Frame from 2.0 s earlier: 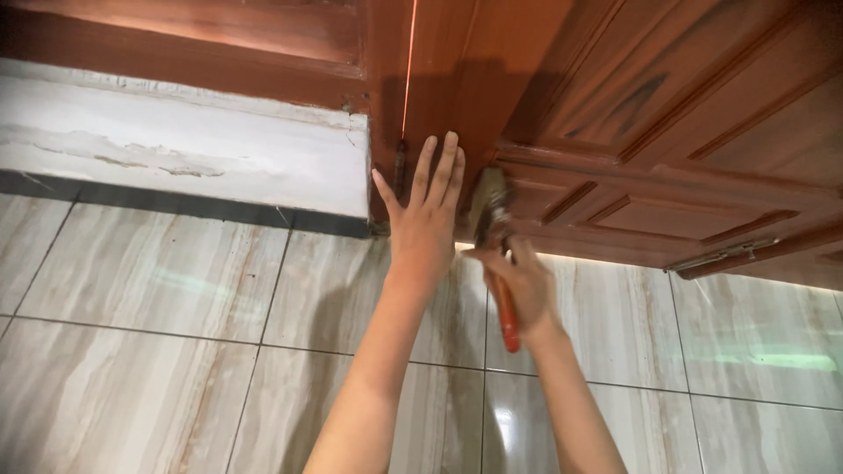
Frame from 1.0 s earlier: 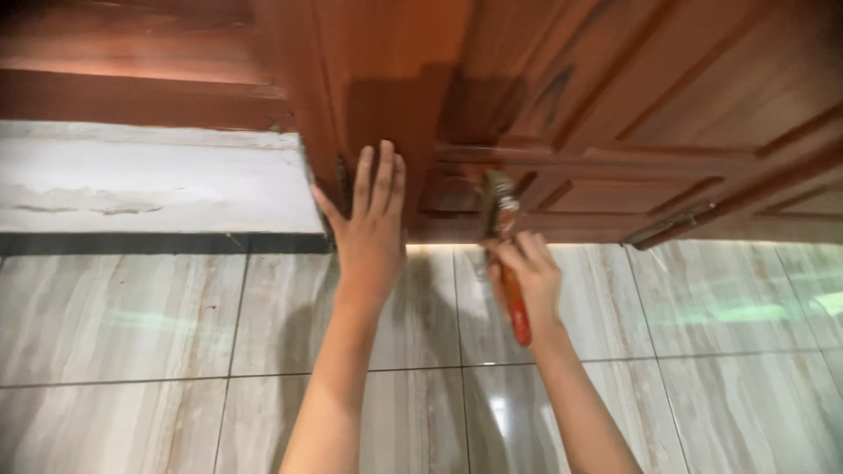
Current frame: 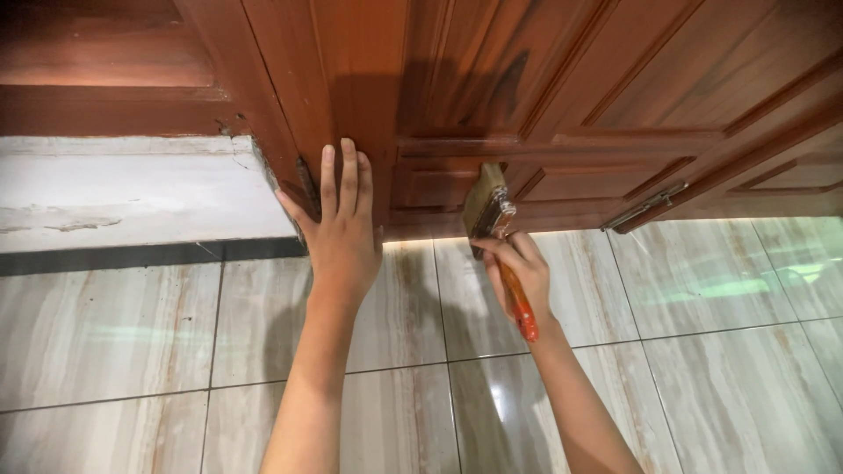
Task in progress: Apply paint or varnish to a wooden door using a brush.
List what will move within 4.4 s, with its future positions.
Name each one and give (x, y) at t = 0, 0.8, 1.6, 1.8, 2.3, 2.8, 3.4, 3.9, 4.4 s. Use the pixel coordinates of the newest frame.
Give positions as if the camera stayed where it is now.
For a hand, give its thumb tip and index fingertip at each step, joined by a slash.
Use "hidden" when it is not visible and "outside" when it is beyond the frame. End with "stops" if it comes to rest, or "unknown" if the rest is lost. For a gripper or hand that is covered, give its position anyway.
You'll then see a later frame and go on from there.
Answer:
wide paintbrush with orange-red handle: (501, 245) (494, 239) (424, 270) (454, 264) (590, 235) (604, 216) (675, 214) (597, 218) (605, 217)
left hand: (371, 224)/(360, 152) (368, 219)/(358, 152) (352, 222)/(351, 158) (355, 224)/(352, 157) (366, 213)/(360, 149) (400, 198)/(356, 141) (471, 191)/(524, 131) (467, 181)/(512, 122) (464, 196)/(506, 126)
right hand: (489, 252)/(480, 241) (482, 248)/(476, 238) (404, 273)/(403, 258) (449, 256)/(453, 242) (571, 232)/(587, 219) (599, 211)/(614, 205) (665, 213)/(687, 207) (585, 216)/(607, 204) (602, 217)/(620, 213)

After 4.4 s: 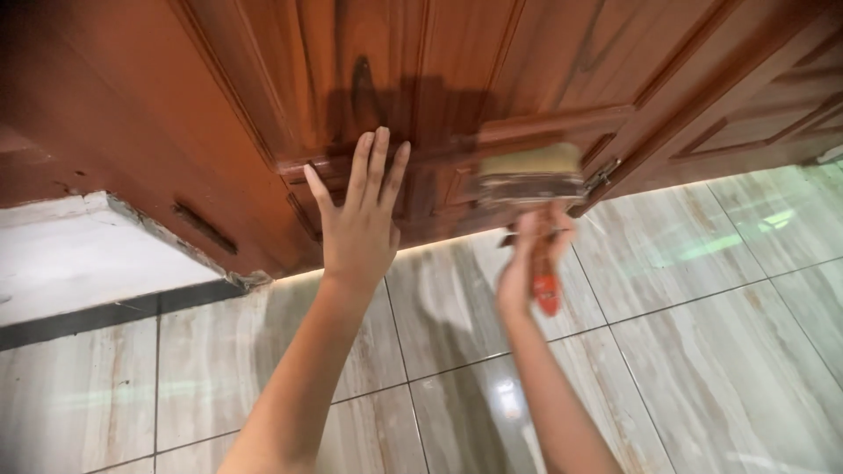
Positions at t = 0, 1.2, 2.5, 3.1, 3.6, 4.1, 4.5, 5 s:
wide paintbrush with orange-red handle: (536, 217) (465, 257) (507, 251) (504, 255) (589, 225) (584, 232) (603, 213) (578, 142)
left hand: (380, 218)/(403, 141) (361, 211)/(401, 145) (381, 213)/(409, 144) (424, 209)/(462, 161) (464, 214)/(486, 164) (466, 196)/(493, 158) (484, 222)/(509, 152) (383, 103)/outside
right hand: (531, 218)/(552, 210) (461, 261)/(465, 248) (503, 248)/(504, 235) (499, 258)/(505, 234) (575, 244)/(566, 227) (568, 248)/(565, 228) (588, 216)/(590, 196) (560, 146)/(536, 127)

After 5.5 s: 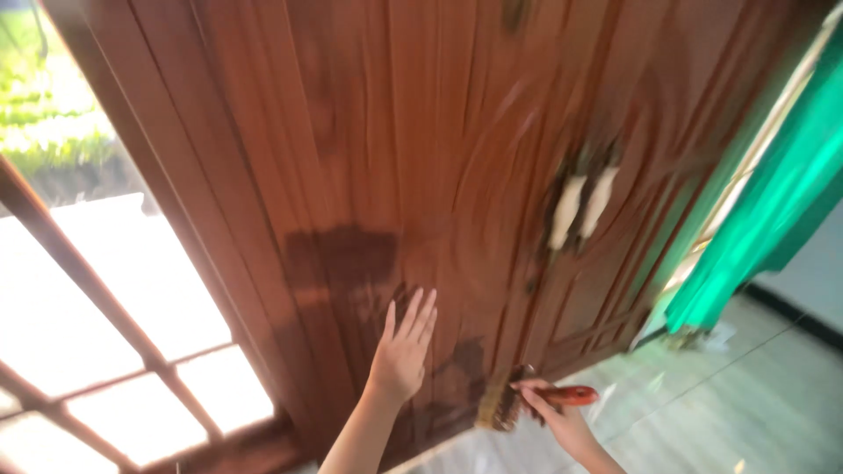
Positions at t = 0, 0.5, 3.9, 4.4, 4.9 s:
wide paintbrush with orange-red handle: (529, 396) (767, 284) hidden hidden hidden
left hand: (418, 361)/(431, 306) (497, 202)/(513, 153) outside outside outside
right hand: (528, 392)/(515, 390) (759, 268)/(735, 265) unknown

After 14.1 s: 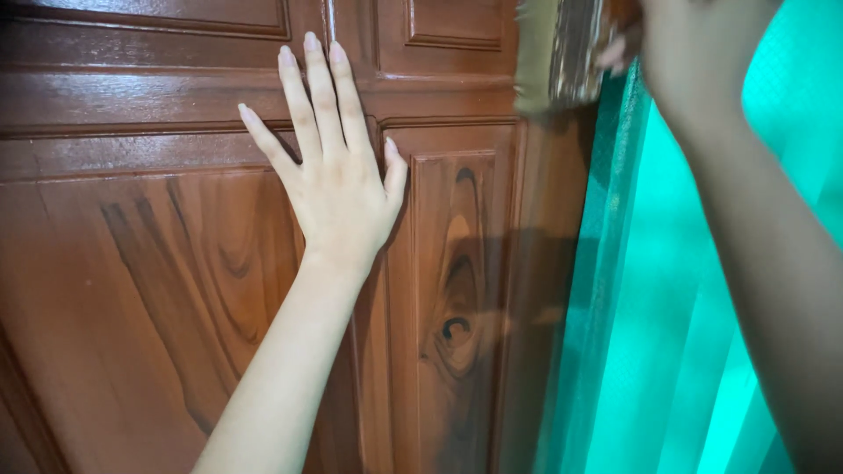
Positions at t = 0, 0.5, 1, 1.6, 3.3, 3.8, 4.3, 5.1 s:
wide paintbrush with orange-red handle: (586, 46) (578, 21) (611, 38) (670, 25) (616, 54) (607, 120) (576, 171) (503, 186)
left hand: (389, 141)/(328, 51) (389, 136)/(330, 39) (397, 126)/(342, 26) (387, 123)/(336, 24) (405, 129)/(356, 32) (414, 145)/(373, 60) (425, 223)/(404, 156) (406, 247)/(391, 187)
right hand: outside outside (578, 26)/(566, 26) (664, 104)/(653, 105) (604, 29)/(603, 25) (610, 110)/(593, 99) (560, 160)/(551, 152) (503, 180)/(492, 166)

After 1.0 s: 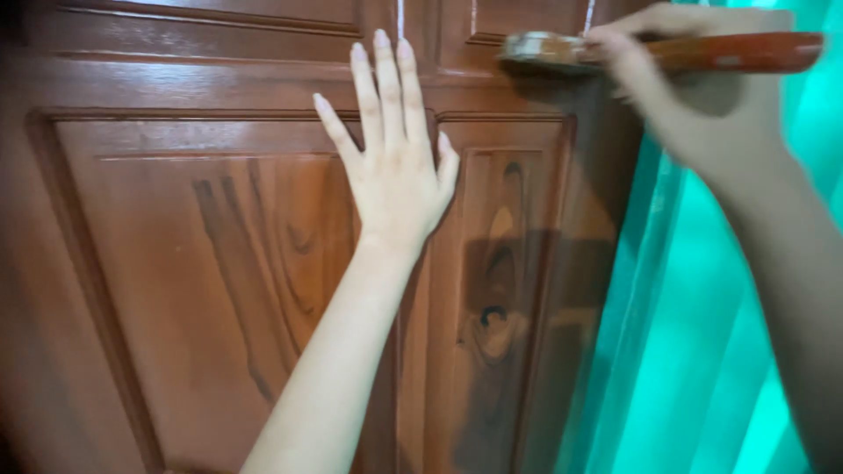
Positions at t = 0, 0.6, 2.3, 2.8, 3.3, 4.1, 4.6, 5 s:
wide paintbrush with orange-red handle: (645, 53) (706, 35) (650, 65) (641, 127) (610, 175) (539, 190) (553, 178) (554, 190)
left hand: (439, 135)/(395, 46) (430, 132)/(389, 44) (446, 137)/(407, 51) (455, 152)/(421, 75) (463, 225)/(445, 161) (443, 248)/(431, 191) stops
right hand: (614, 42)/(602, 42) (701, 112)/(689, 113) (638, 41)/(637, 37) (644, 118)/(627, 108) (595, 165)/(587, 157) (539, 184)/(529, 171) (548, 188)/(540, 174) (558, 188)/(547, 180)

